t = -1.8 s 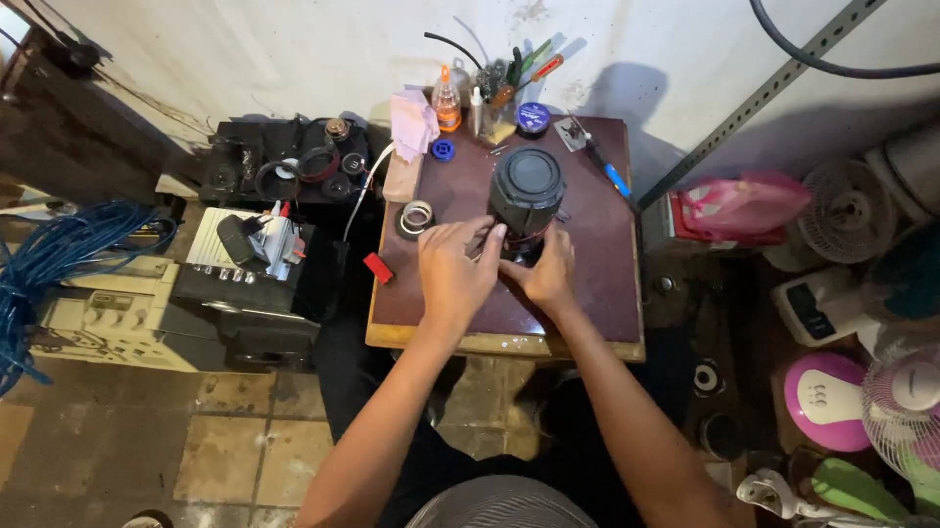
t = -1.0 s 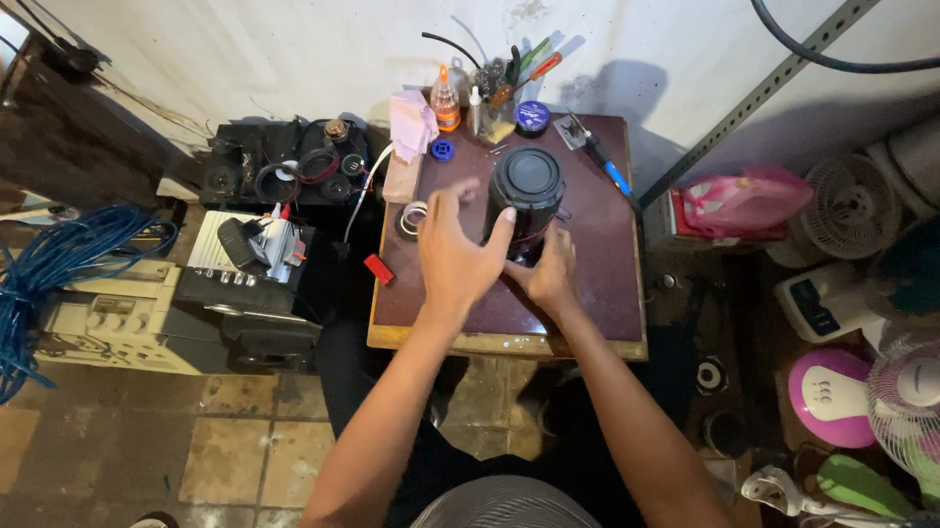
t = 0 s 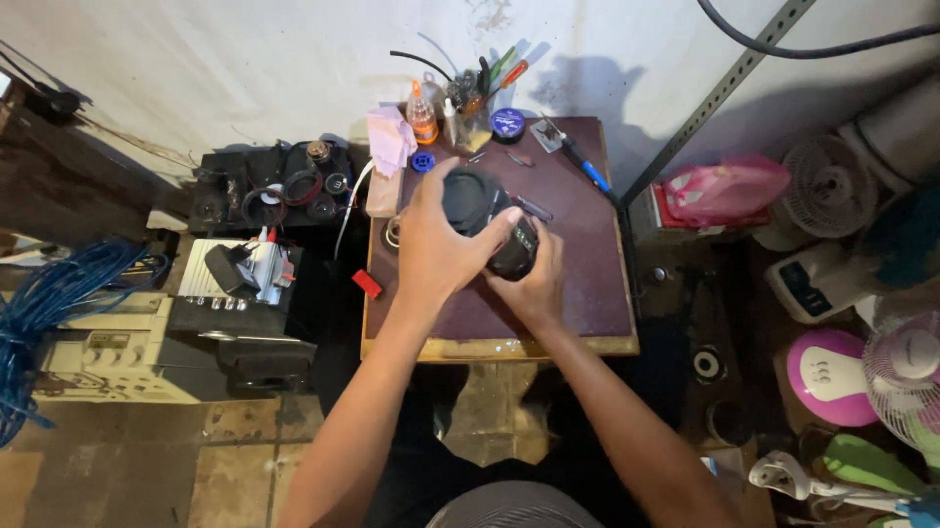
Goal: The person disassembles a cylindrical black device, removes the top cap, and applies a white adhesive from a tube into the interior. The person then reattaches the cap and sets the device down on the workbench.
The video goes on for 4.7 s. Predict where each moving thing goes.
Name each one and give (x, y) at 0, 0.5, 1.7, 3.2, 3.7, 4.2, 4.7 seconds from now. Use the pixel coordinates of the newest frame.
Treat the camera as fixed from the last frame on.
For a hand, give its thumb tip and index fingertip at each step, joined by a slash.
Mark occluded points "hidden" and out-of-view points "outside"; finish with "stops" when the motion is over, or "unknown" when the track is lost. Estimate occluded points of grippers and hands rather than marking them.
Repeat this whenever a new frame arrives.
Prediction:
black cylindrical portable speaker: (489, 221) (470, 232) (487, 242) stops
left hand: (517, 216)/(456, 156) (391, 206)/(386, 202) (432, 250)/(421, 231) (440, 250)/(413, 231) stops
right hand: (482, 267)/(535, 219) (511, 262)/(563, 188) (519, 234)/(549, 204) (499, 238)/(544, 200) (501, 238)/(544, 207) stops

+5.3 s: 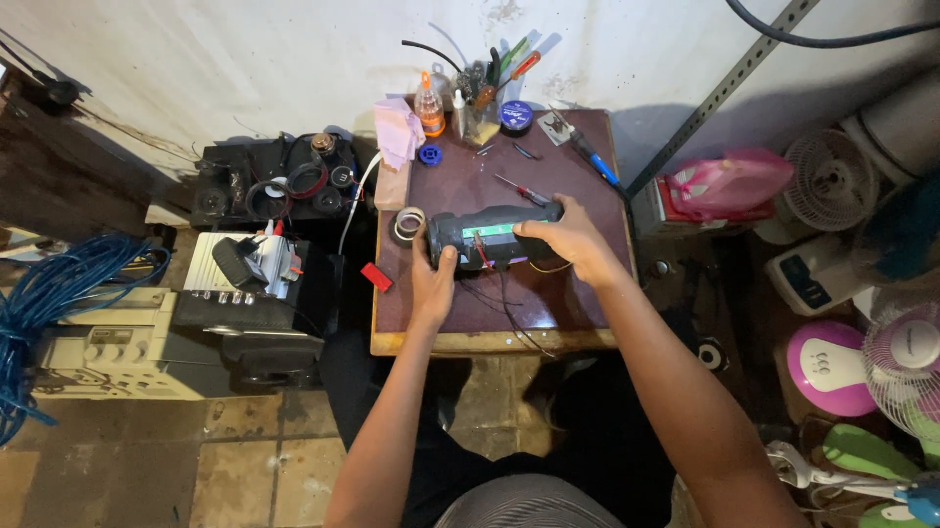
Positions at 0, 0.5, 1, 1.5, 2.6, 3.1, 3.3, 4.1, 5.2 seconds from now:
right hand: (516, 233)/(554, 200) (517, 234)/(558, 200) (517, 224)/(558, 199) (559, 211)/(556, 208) (556, 247)/(569, 209) (547, 254)/(568, 207) (546, 255)/(568, 207) (549, 258)/(571, 210) (550, 260)/(573, 212)

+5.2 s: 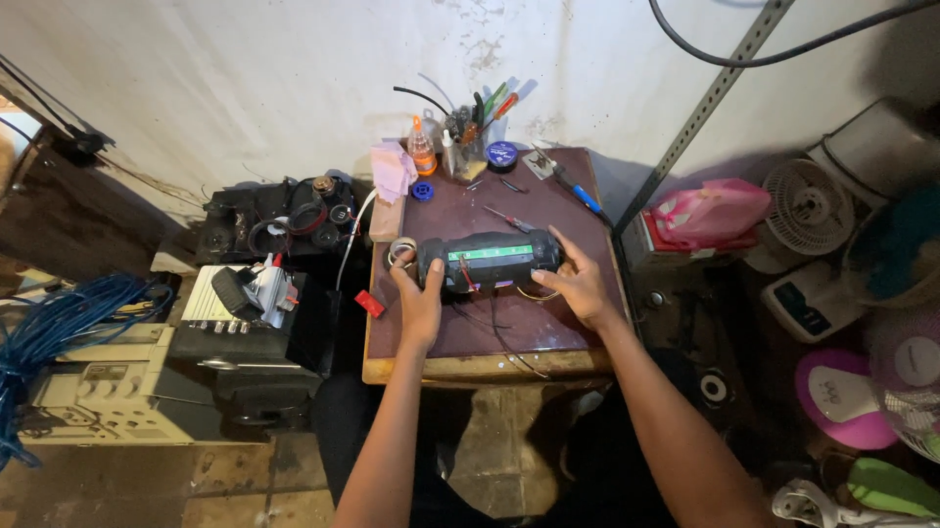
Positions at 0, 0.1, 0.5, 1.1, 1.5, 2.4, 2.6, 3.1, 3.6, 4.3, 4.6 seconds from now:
right hand: (535, 280)/(555, 235) (534, 279)/(554, 232) (533, 280)/(553, 231) (530, 277)/(550, 229) (529, 276)/(549, 230) (529, 277)/(550, 230) (529, 279)/(551, 231) (512, 258)/(546, 228) (495, 266)/(539, 232) (501, 265)/(546, 233) (503, 264)/(547, 232)

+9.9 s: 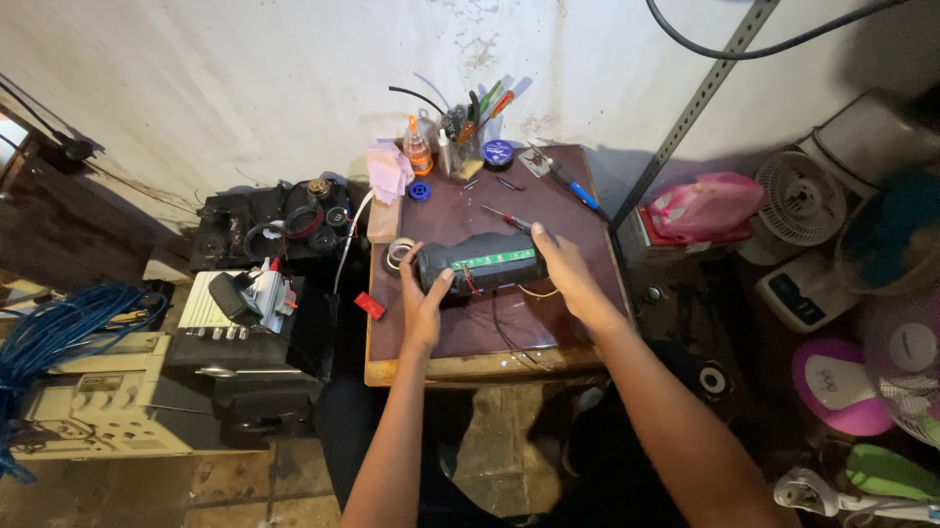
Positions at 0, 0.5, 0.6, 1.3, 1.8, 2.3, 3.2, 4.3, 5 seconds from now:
black cylindrical portable speaker: (485, 263) (494, 269) (495, 267) (490, 261) (475, 279) (475, 286) (465, 284) (474, 240) (477, 219)
left hand: (451, 269)/(419, 243) (426, 271)/(426, 237) (425, 270)/(427, 235) (407, 270)/(418, 248) (418, 247)/(456, 231) (420, 249)/(455, 234) (424, 241)/(456, 236) (428, 223)/(465, 224) (435, 189)/(468, 191)
right hand: (527, 225)/(531, 241) (559, 242)/(556, 230) (556, 246)/(560, 228) (534, 262)/(556, 211) (449, 326)/(526, 250) (455, 327)/(512, 309) (443, 328)/(489, 270) (442, 260)/(509, 188) (446, 240)/(504, 168)

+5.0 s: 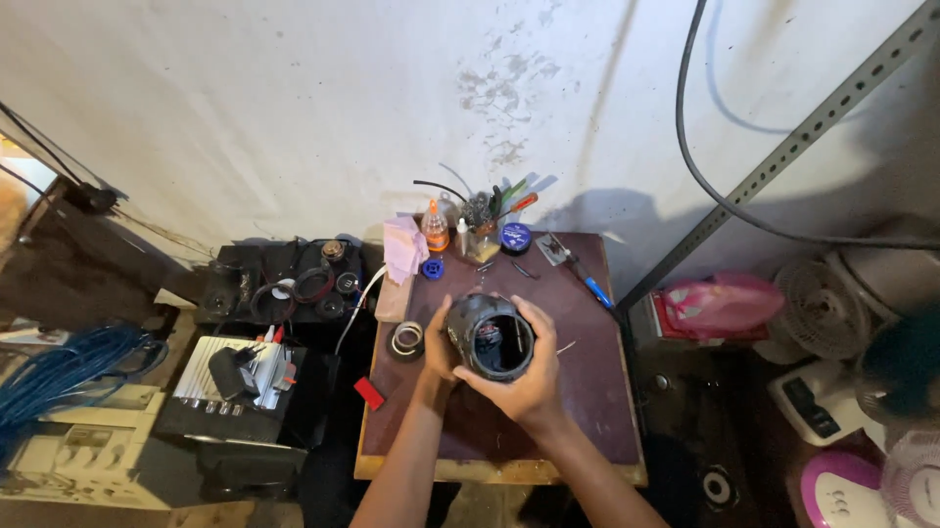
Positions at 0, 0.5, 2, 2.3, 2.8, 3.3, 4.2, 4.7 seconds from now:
black cylindrical portable speaker: (489, 334) (488, 322) (478, 319) (475, 329) (498, 322) (510, 314) (494, 341) (488, 338)
left hand: (450, 286)/(483, 287) (456, 285)/(484, 287) (439, 282)/(475, 287) (444, 285)/(477, 286) (446, 287)/(478, 287) (451, 289)/(473, 287) (508, 385)/(441, 288) (524, 365)/(479, 291)
right hand: (455, 370)/(522, 307) (455, 348)/(523, 291) (477, 337)/(483, 278) (466, 383)/(480, 279) (505, 371)/(512, 282) (515, 352)/(543, 275) (557, 311)/(530, 317) (512, 299)/(495, 303)

